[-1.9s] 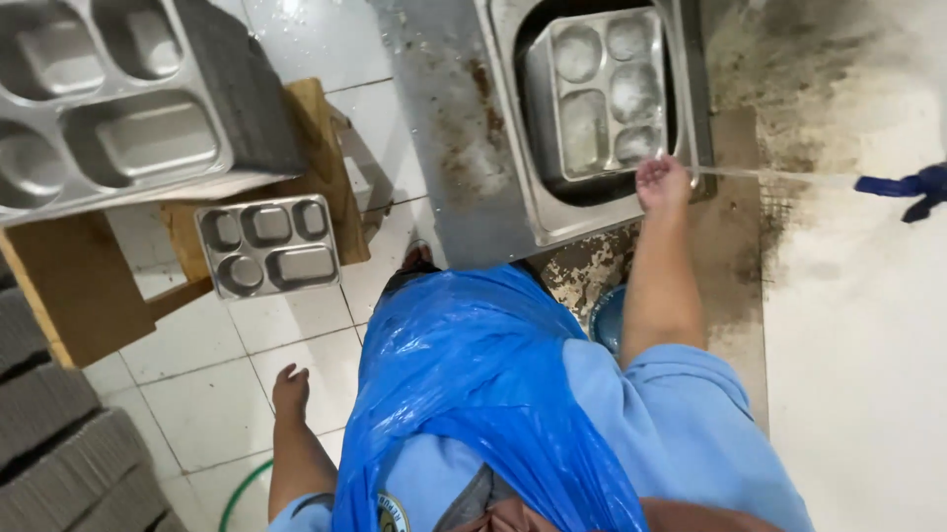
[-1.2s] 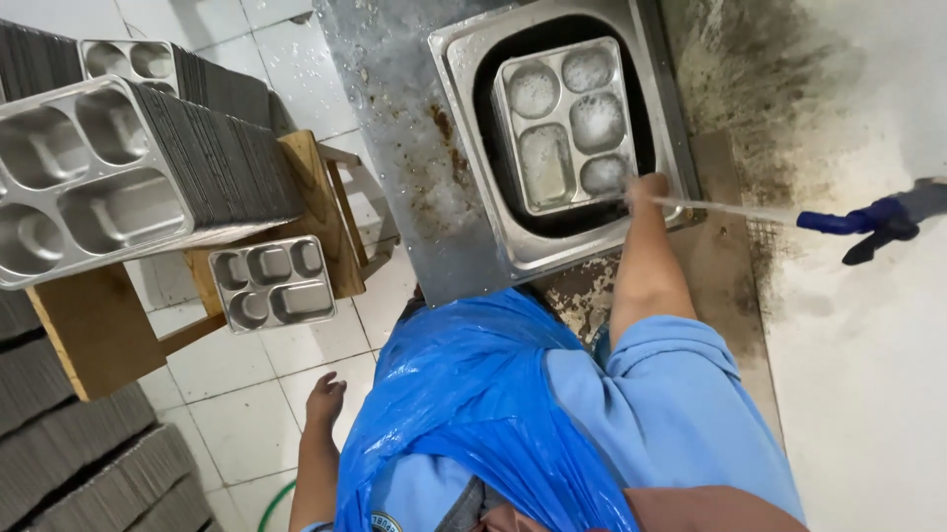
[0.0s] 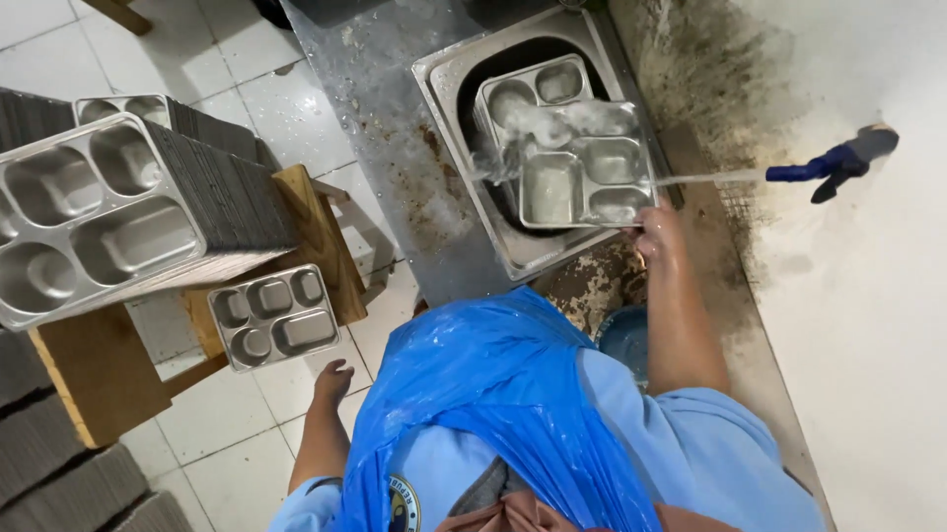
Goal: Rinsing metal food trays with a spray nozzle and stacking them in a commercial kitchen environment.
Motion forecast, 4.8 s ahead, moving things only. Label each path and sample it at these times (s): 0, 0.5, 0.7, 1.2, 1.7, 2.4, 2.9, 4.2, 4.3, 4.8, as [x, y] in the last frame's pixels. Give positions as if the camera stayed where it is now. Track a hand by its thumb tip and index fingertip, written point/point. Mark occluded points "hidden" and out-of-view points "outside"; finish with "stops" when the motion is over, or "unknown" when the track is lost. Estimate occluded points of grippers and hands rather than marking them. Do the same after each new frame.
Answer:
steel five-compartment food tray: [583, 166] [598, 197] [603, 199] [609, 170] [601, 167] [625, 178] [650, 196] [652, 182] [649, 192] [629, 194]
left hand: [355, 365]/[344, 357] [446, 256]/[440, 232] [576, 275]/[589, 245] [555, 162]/[556, 156] [527, 174]/[533, 174] [562, 170]/[567, 171] [624, 194]/[622, 193] [593, 172]/[602, 173] [585, 177]/[590, 176] [588, 265]/[612, 265]
right hand: [633, 217]/[641, 192] [641, 260]/[650, 233] [646, 259]/[656, 229] [712, 175]/[699, 172] [723, 177]/[712, 167] [732, 185]/[719, 176] [718, 188]/[704, 174] [727, 185]/[719, 176] [730, 184]/[722, 174] [703, 190]/[682, 184]

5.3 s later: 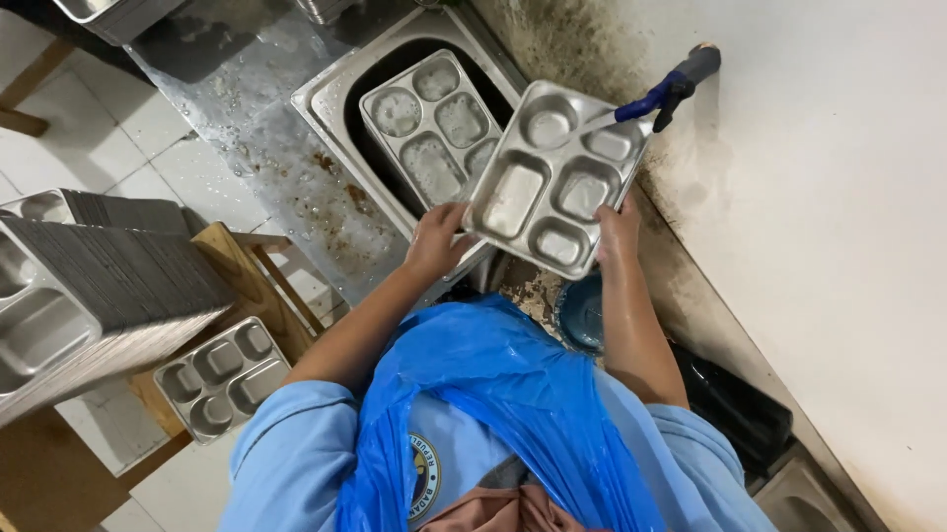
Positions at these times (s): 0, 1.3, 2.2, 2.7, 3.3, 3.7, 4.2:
steel five-compartment food tray: [556, 179] [235, 417] [223, 387] stops
steel five-compartment food tray: [432, 133] [432, 133] [432, 133] [432, 133] [452, 145] [450, 138] [439, 145]
left hand: [475, 237]/[471, 207] [251, 458]/[231, 457] [261, 445]/[258, 450] outside/[140, 510] outside/[187, 456] outside/[129, 472] [276, 447]/[297, 450]
right hand: [585, 218]/[610, 183] [432, 262]/[429, 247] [462, 212]/[465, 215] [525, 164]/[520, 162] [524, 170]/[537, 154] [524, 165]/[537, 165] [509, 167]/[527, 169]

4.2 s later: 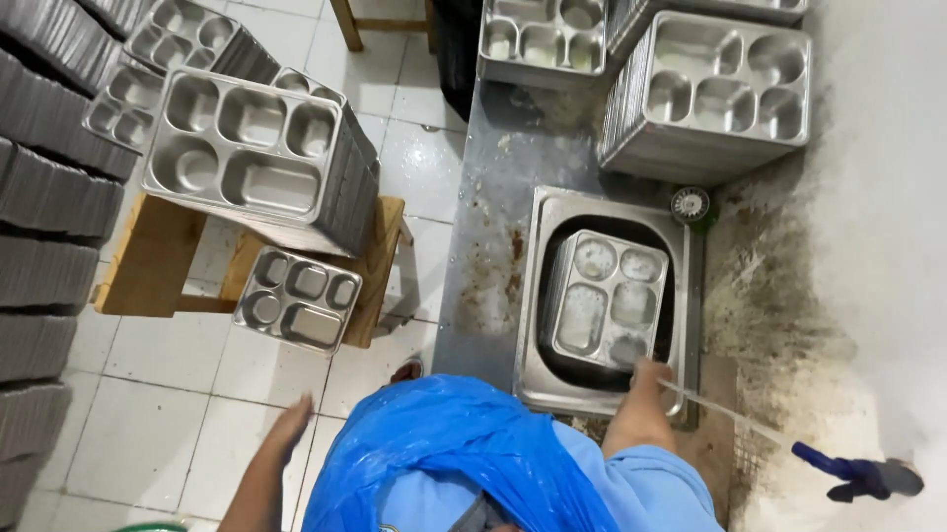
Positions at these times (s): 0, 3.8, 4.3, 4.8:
steel five-compartment food tray: [610, 301] [653, 354] [660, 335] [658, 365]
left hand: [307, 390]/[307, 404] [384, 188]/[382, 160] [608, 397]/[638, 378] [646, 358]/[657, 354]
right hand: [642, 362]/[652, 375] [685, 429]/[708, 416] [669, 416]/[697, 407] [739, 418]/[724, 404]

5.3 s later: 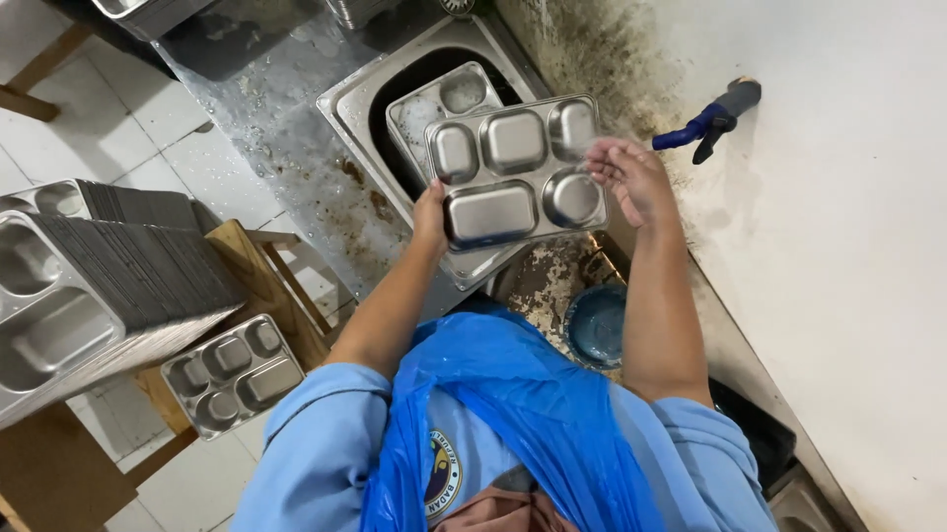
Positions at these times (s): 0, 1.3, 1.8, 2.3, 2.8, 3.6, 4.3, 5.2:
steel five-compartment food tray: [516, 173] [398, 163] [226, 408] [231, 383] stops
steel five-compartment food tray: [436, 115] [436, 115] [436, 115] [436, 115] [436, 115] [436, 115] [463, 151] [445, 159]
left hand: [438, 176]/[446, 178] [367, 222]/[365, 200] [219, 434]/[202, 416] [324, 394]/[315, 395] [332, 474]/[328, 480] [356, 484]/[352, 485] [331, 451]/[325, 452] [312, 445]/[307, 445]
right hand: [614, 145]/[603, 141] [595, 149]/[590, 142] [532, 163]/[529, 163] [535, 161]/[539, 158] [573, 160]/[568, 165] [523, 186]/[529, 187] [528, 173]/[551, 181] [474, 187]/[476, 187]

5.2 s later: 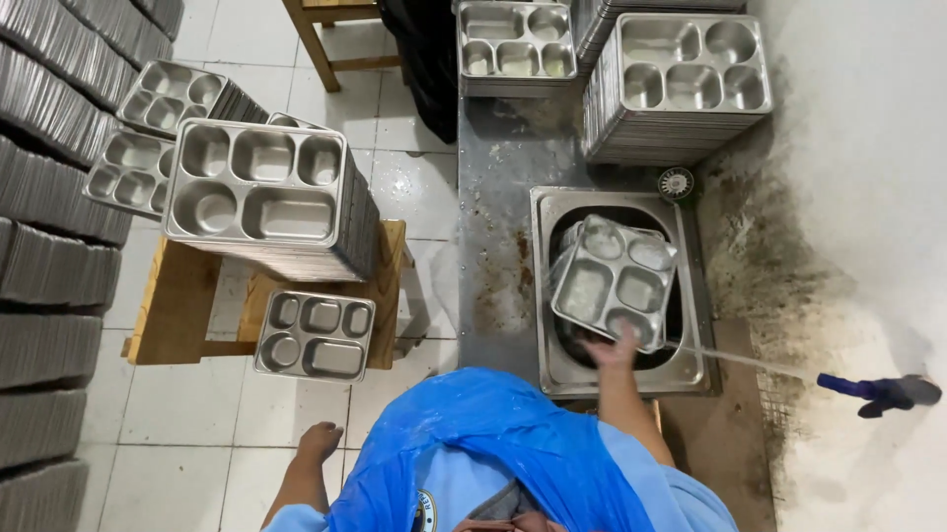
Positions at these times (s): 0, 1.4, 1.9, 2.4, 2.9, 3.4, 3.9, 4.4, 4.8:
steel five-compartment food tray: [614, 282] [660, 320] [681, 297] [717, 363] [751, 402] [712, 368] [675, 319] [650, 339] [627, 349]
left hand: [344, 425]/[335, 423] [346, 428]/[341, 425] [361, 397]/[351, 392] [392, 369]/[383, 362] [692, 338]/[677, 340] [677, 333]/[673, 322] [631, 309]/[623, 304] [596, 324]/[602, 322] [589, 314]/[589, 314]
right hand: [619, 316]/[612, 318] [700, 353]/[724, 355] [715, 336]/[744, 346] [749, 398]/[796, 398] [753, 439]/[759, 442] [696, 397]/[710, 401] [764, 349]/[755, 337] [766, 348]/[760, 336] [740, 338]/[733, 326]

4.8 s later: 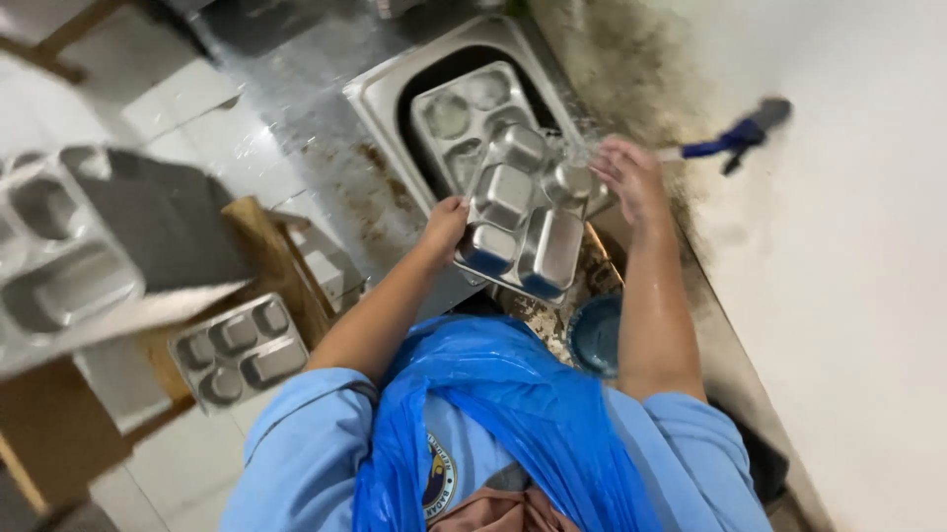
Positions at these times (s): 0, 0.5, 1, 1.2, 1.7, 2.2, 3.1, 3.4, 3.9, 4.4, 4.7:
steel five-compartment food tray: [525, 211] [275, 333] [209, 391] [211, 373] [233, 361] stops
steel five-compartment food tray: [466, 121] [466, 121] [466, 121] [466, 121] [466, 121] [466, 121] [489, 147] [483, 147] [497, 152] [543, 168] [563, 156]
left hand: [465, 203]/[469, 201] [256, 386]/[270, 366] [239, 363]/[213, 370] [267, 374]/[259, 374] [306, 428]/[298, 428] [325, 433]/[313, 434] [322, 433]/[312, 432] [313, 438]/[305, 436] [314, 413]/[304, 408] [447, 239]/[450, 212] [548, 215]/[569, 202]
right hand: [613, 151]/[604, 141] [564, 176]/[558, 167] [524, 195]/[524, 188] [553, 189]/[548, 186] [590, 160]/[596, 164] [554, 190]/[561, 189] [552, 173]/[577, 167] [543, 167]/[557, 183] [570, 164]/[576, 153] [602, 201]/[616, 187] [619, 192]/[634, 186]

